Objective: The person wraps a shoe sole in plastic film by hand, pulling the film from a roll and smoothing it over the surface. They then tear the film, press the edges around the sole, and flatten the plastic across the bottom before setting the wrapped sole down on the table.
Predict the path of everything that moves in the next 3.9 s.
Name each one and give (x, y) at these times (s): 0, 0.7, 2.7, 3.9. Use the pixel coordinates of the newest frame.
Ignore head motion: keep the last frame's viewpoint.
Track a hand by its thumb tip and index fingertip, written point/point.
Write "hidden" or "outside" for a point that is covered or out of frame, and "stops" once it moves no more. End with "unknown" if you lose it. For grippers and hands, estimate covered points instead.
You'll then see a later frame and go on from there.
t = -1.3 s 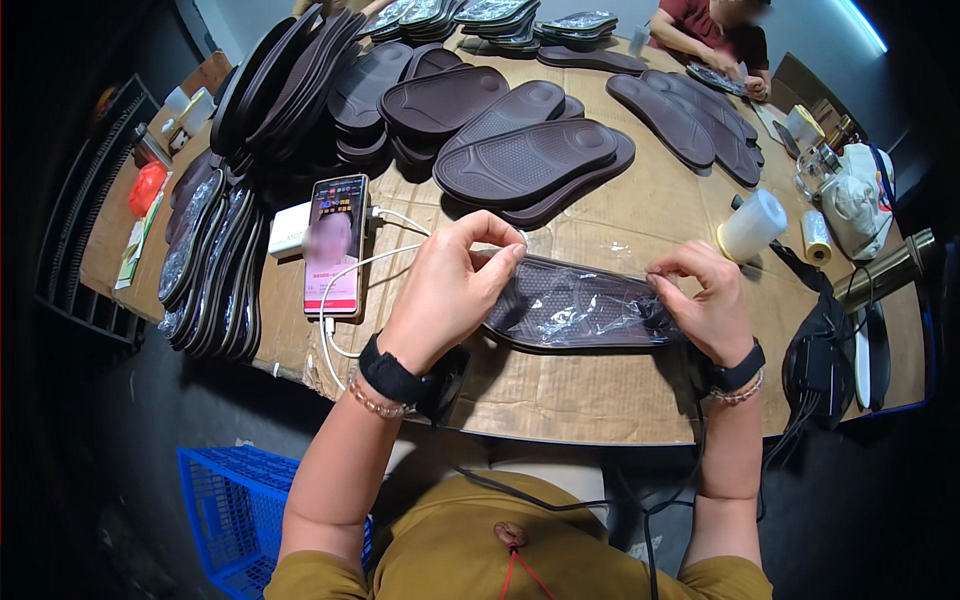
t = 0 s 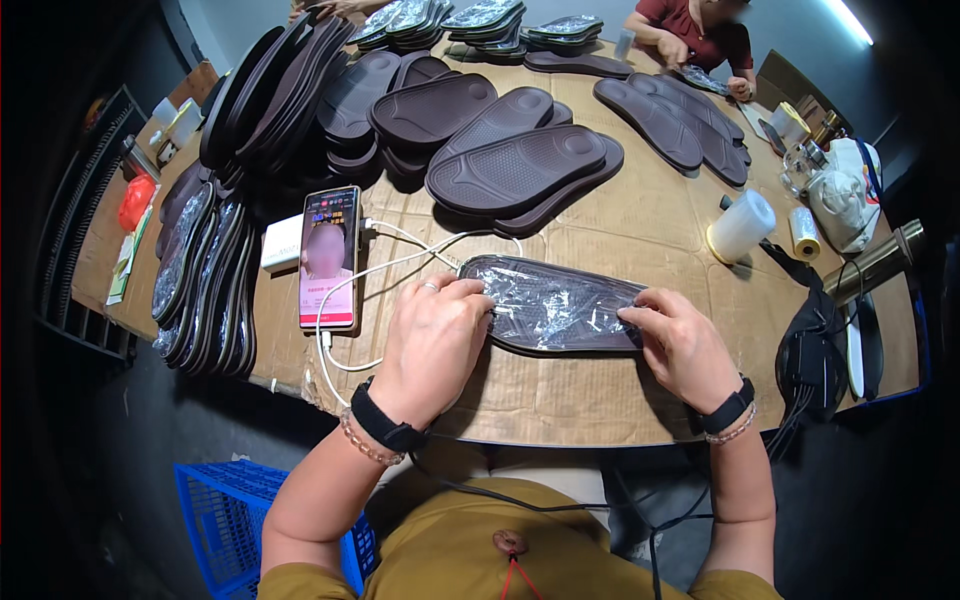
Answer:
dark brown shoe sole: (558, 307) (580, 297) (595, 362) (578, 376)
clear plastic film sheet: (558, 306) (582, 294) (594, 354) (575, 375)
left hand: (477, 320)/(487, 302) (491, 356)/(517, 296) (519, 408)/(492, 329) (503, 400)/(455, 320)
right hand: (643, 336)/(628, 316) (501, 383)/(534, 294) (476, 456)/(510, 352) (652, 418)/(676, 348)

